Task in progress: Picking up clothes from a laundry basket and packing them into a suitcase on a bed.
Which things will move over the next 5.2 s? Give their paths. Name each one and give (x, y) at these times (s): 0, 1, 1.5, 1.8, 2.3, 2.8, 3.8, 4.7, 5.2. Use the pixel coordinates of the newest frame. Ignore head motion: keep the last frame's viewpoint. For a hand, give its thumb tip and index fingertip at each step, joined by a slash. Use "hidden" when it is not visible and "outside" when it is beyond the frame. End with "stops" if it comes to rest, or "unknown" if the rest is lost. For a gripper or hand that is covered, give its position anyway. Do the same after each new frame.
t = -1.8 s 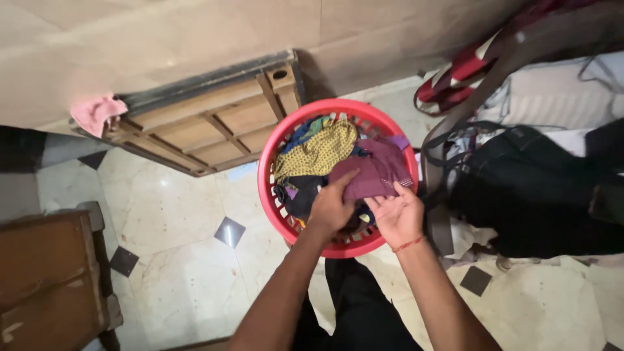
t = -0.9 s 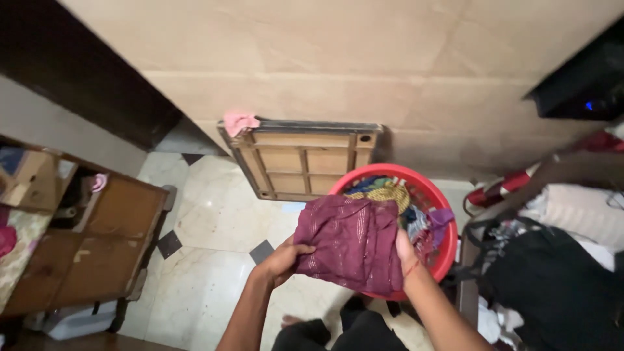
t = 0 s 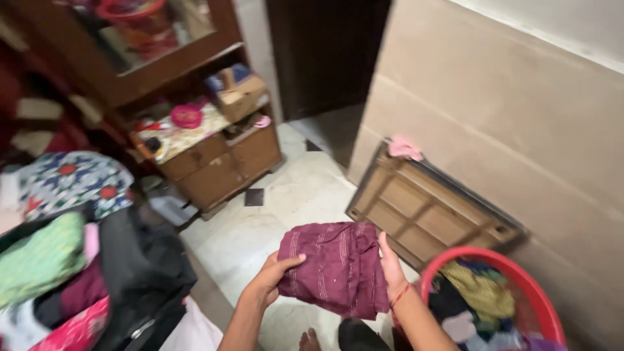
maroon folded garment with thin stripes: (333, 267) (114, 243) (29, 273) (37, 261) (48, 270) (112, 266) (52, 260) (37, 269) (63, 281)
left hand: (302, 256)/(304, 249) (114, 273)/(103, 267) (52, 304)/(41, 314) (85, 292)/(88, 309) (85, 284)/(90, 305) (91, 290)/(89, 301) (29, 252)/(4, 267) (74, 218)/(43, 212) (83, 225)/(73, 233)
right hand: (380, 231)/(344, 241) (138, 227)/(126, 220) (34, 239)/(11, 225) (43, 258)/(41, 261) (87, 271)/(86, 270) (149, 263)/(157, 262) (126, 247)/(136, 242) (72, 208)/(92, 209) (66, 214)/(77, 202)

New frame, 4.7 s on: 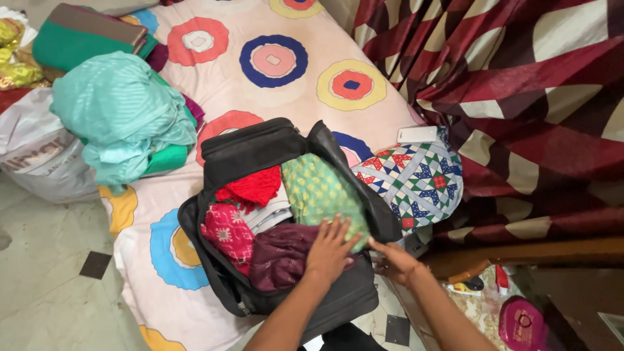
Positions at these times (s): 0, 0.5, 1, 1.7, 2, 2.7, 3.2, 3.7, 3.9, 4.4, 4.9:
left hand: (352, 262)/(364, 230) (348, 255)/(343, 238) (283, 244)/(264, 192) (272, 239)/(246, 199) (267, 247)/(240, 202) (198, 277)/(193, 303) outside outside outside outside outside
right hand: (370, 243)/(372, 247) (359, 253)/(376, 253) (296, 249)/(292, 197) (278, 236)/(276, 183) (277, 244)/(274, 183) (260, 226)/(271, 224) (143, 343)/(165, 338) outside outside outside outside

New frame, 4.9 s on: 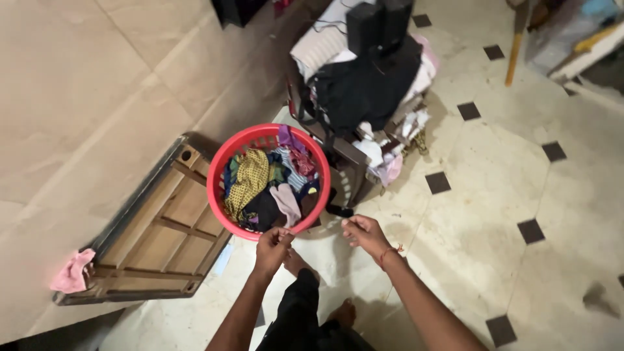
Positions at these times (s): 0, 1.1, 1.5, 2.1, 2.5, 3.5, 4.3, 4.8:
grey and white striped garment: (292, 171) (292, 171) (295, 169) (292, 171) (287, 168) (221, 188) (181, 306) outside
left hand: (291, 235)/(292, 236) (292, 187)/(285, 180) (302, 175)/(298, 176) (290, 177)/(295, 178) (292, 163)/(295, 163) (205, 226)/(200, 211) (191, 336)/(181, 334) outside
right hand: (344, 222)/(343, 228) (300, 187)/(296, 182) (306, 176)/(307, 167) (298, 161)/(297, 163) (287, 166)/(288, 166) (207, 149)/(197, 148) (138, 299)/(115, 307) outside

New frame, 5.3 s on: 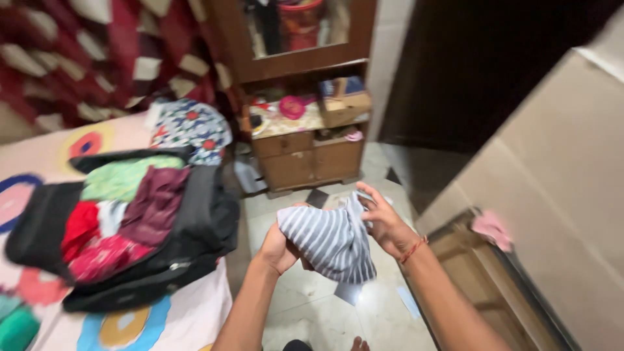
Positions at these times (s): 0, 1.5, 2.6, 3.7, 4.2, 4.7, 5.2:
grey and white striped garment: (330, 239) (87, 200) (77, 194) (79, 204) (84, 210) (82, 207) (85, 203)
left hand: (294, 210)/(306, 207) (66, 247)/(59, 244) (64, 207)/(47, 215) (81, 221)/(84, 232) (82, 222)/(79, 237) (89, 220)/(78, 233) (85, 216)/(60, 230)
right hand: (362, 216)/(356, 188) (80, 176)/(72, 172) (79, 206)/(65, 202) (80, 190)/(76, 183) (77, 191)/(90, 187) (86, 194)/(85, 190) (96, 195)/(86, 188)

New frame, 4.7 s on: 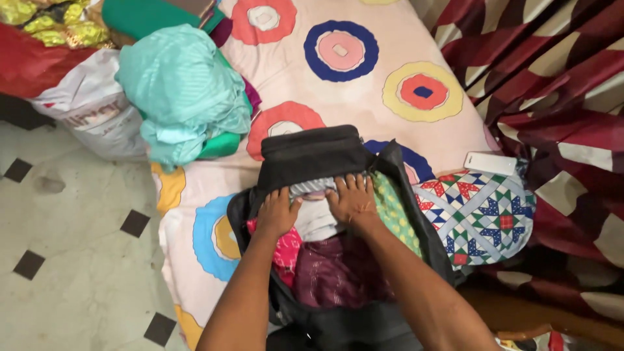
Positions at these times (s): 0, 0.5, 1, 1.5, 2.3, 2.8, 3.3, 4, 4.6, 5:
left hand: (300, 201)/(287, 187) (289, 233)/(267, 213) (247, 302)/(243, 293) outside outside outside outside outside outside outside
right hand: (328, 192)/(338, 175) (326, 212)/(337, 185) (274, 306)/(275, 287) outside outside outside outside outside outside outside

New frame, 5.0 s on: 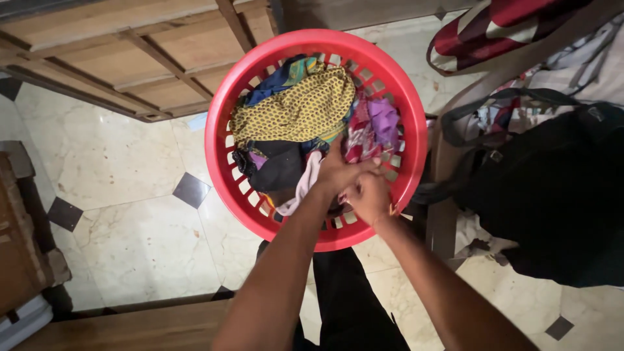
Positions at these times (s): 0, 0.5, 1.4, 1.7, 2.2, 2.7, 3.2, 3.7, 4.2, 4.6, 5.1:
mauve and white patterned cloth with red border: (361, 141) (356, 166) (375, 174) (348, 185) (356, 191) (341, 255) outside hidden hidden hidden outside
left hand: (377, 163)/(340, 134) (353, 170)/(341, 159) (357, 159)/(360, 161) (350, 144)/(358, 148) (339, 183)/(345, 173) (348, 294)/(363, 266) (343, 0)/(471, 111) unknown
right hand: (349, 186)/(355, 188) (353, 200)/(352, 187) (383, 172)/(381, 166) (346, 189)/(340, 181) (406, 173)/(378, 170) (393, 158)/(362, 154) unknown

